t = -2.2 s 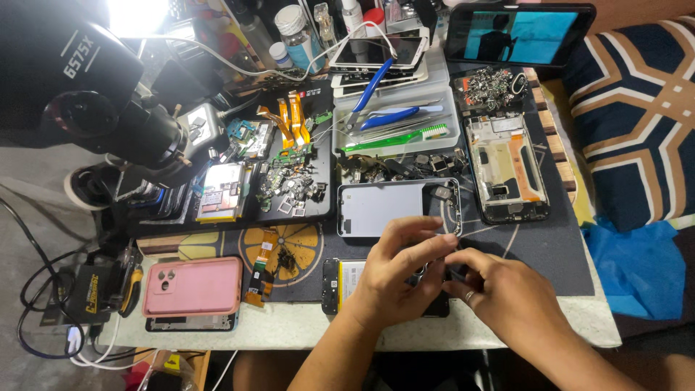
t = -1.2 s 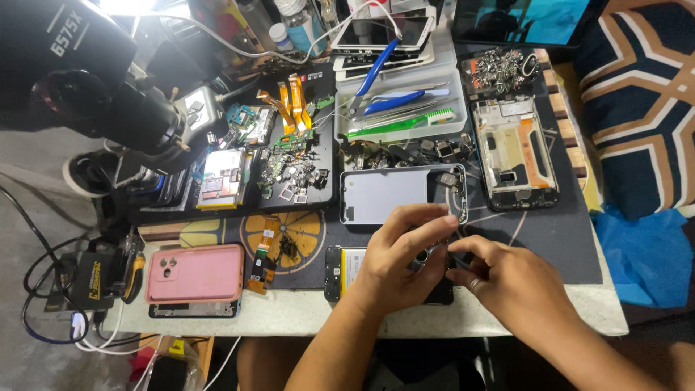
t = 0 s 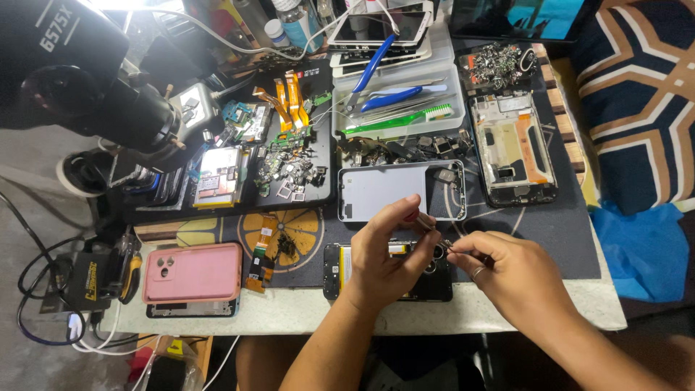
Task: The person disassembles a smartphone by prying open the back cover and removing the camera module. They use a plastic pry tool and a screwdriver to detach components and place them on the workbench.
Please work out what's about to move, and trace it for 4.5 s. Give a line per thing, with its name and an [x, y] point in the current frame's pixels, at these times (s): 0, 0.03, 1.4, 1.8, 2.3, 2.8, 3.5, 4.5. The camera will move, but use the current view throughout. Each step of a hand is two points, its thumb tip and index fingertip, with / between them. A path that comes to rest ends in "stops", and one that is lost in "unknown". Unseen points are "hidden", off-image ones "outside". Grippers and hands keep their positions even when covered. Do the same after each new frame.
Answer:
precision screwdriver with red cap: [426, 222] [425, 221] [372, 286] [367, 285] [376, 293] [380, 295] hidden hidden
left hand: [435, 234]/[414, 197] [434, 233]/[413, 197] [379, 287]/[339, 280] [376, 287]/[340, 276] [385, 290]/[356, 280] [390, 292]/[362, 282] [409, 309]/[420, 297] [392, 293]/[391, 283]
right hand: [447, 257]/[452, 247] [448, 257]/[453, 247] [441, 303]/[432, 237] [439, 301]/[437, 231] [438, 301]/[439, 234] [439, 302]/[436, 231] [439, 302]/[438, 231] [426, 296]/[430, 226]

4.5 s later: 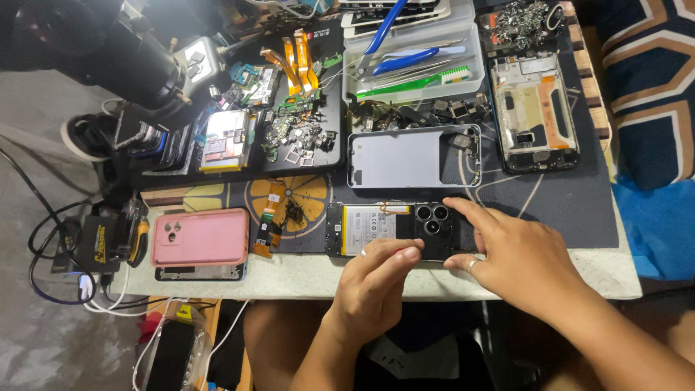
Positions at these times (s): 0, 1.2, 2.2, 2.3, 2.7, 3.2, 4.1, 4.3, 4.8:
precision screwdriver with red cap: hidden hidden hidden [410, 256] [405, 257] [399, 259] [385, 251] [387, 251] [402, 266]
left hand: [409, 260]/[410, 248] [426, 267]/[413, 257] [421, 259]/[411, 249] [418, 264]/[405, 246] [412, 258]/[401, 246] [407, 258]/[396, 239] [397, 254]/[351, 244] [404, 256]/[355, 243] [416, 275]/[378, 259]
right hand: [442, 267]/[448, 196] [445, 268]/[449, 196] [445, 269]/[449, 197] [445, 270]/[449, 197] [449, 269]/[444, 196] [447, 270]/[444, 197] [438, 268]/[434, 221] [441, 264]/[433, 245] [441, 271]/[429, 256]

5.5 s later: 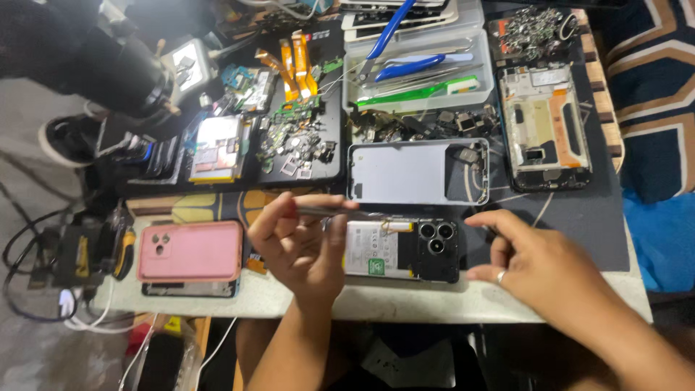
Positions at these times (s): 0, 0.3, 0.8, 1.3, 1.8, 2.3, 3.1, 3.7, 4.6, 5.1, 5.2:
precision screwdriver with red cap: [324, 212] [336, 217] [431, 216] [436, 213] [450, 215] [423, 202] [385, 182] [346, 175] hidden hidden hidden
left hand: [343, 218]/[288, 199] [336, 222]/[285, 204] [432, 224]/[419, 202] [448, 227]/[450, 204] [449, 231]/[470, 210] [464, 226]/[474, 191] [397, 187]/[347, 150] [345, 171]/[295, 142] [447, 228]/[442, 195] [454, 244]/[475, 222] [451, 239]/[475, 215]
right hand: [464, 275]/[472, 225] [462, 283]/[467, 219] [452, 282]/[457, 224] [461, 277]/[455, 221] [459, 274]/[462, 224] [456, 274]/[464, 225] [462, 277]/[464, 230] [458, 281]/[469, 230] [457, 277]/[467, 234] [459, 272]/[474, 238] [461, 274]/[478, 239]

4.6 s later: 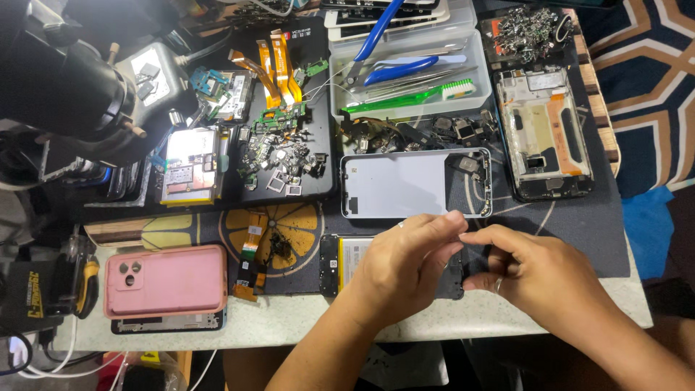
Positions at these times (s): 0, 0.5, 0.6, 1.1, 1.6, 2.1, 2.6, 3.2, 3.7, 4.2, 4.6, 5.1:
precision screwdriver with red cap: hidden hidden hidden hidden hidden hidden hidden hidden [371, 197] [347, 212] [340, 216] [408, 255]
left hand: [455, 245]/[454, 214] [463, 261]/[490, 242] [459, 255]/[489, 234] [471, 255]/[502, 232] [466, 247]/[499, 220] [488, 242]/[493, 205] [480, 234]/[479, 200] [480, 238]/[463, 204] [387, 197]/[324, 163] [339, 195]/[290, 169] [324, 199]/[280, 173] [429, 250]/[397, 238]
right hand: [461, 287]/[467, 240] [463, 283]/[475, 246] [465, 284]/[479, 247] [465, 282]/[480, 253] [463, 280]/[482, 249] [465, 283]/[473, 240] [463, 285]/[470, 243] [464, 285]/[470, 238] [463, 284]/[470, 237] [465, 297]/[468, 234] [458, 304]/[462, 229] [461, 306]/[470, 230]

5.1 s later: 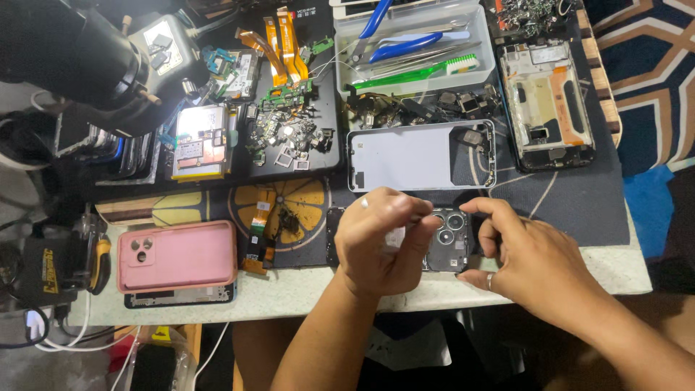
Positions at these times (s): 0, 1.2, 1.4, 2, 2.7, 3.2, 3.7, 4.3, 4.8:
precision screwdriver with red cap: [413, 218] [412, 215] hidden hidden hidden [355, 197] [339, 145] [320, 221] [370, 210]
left hand: [432, 216]/[403, 199] [428, 208]/[401, 194] [419, 206]/[395, 196] [421, 209]/[397, 198] [416, 211]/[396, 200] [372, 189]/[326, 186] [325, 173]/[316, 179] [313, 253]/[312, 243] [351, 233]/[354, 226]
right hand: [462, 280]/[470, 207] [456, 279]/[460, 203] [457, 280]/[460, 203] [458, 279]/[457, 204] [458, 281]/[461, 205] [459, 285]/[455, 215] [469, 246]/[471, 224] [429, 264]/[450, 238] [430, 254]/[451, 242]

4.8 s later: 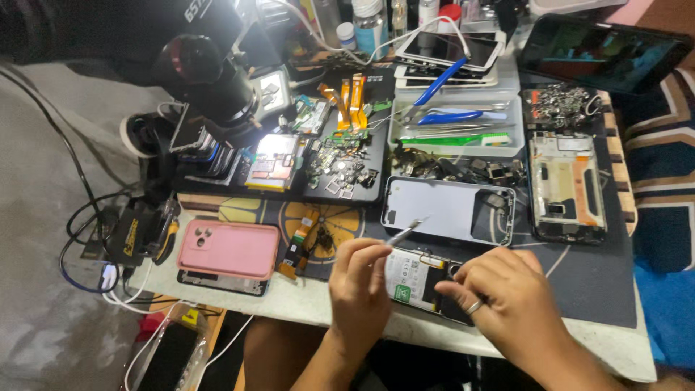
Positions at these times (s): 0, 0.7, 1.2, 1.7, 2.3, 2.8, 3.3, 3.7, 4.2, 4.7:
precision screwdriver with red cap: [400, 237] [541, 264] [488, 275] [516, 272] [557, 268] [568, 273] [542, 287] [517, 296] [514, 263] hidden
metal tweezers: hidden hidden hidden hidden [558, 206] [551, 206] [510, 224] [472, 245] [360, 262] [387, 290]
left hand: [380, 252]/[384, 246] [471, 230]/[468, 220] [442, 115]/[438, 121] [438, 120]/[434, 123] [489, 201]/[478, 199] [370, 204]/[381, 192] [334, 231]/[344, 220] [442, 270]/[442, 242] [379, 279]/[334, 235] [386, 293]/[361, 277]
right hand: [444, 290]/[465, 284] [547, 230]/[525, 225] [477, 269]/[463, 265] [484, 260]/[470, 256] [583, 207]/[568, 204] [605, 203]/[586, 208] [553, 219]/[543, 221] [501, 239]/[494, 241] [471, 277]/[473, 253] [453, 327]/[460, 257]

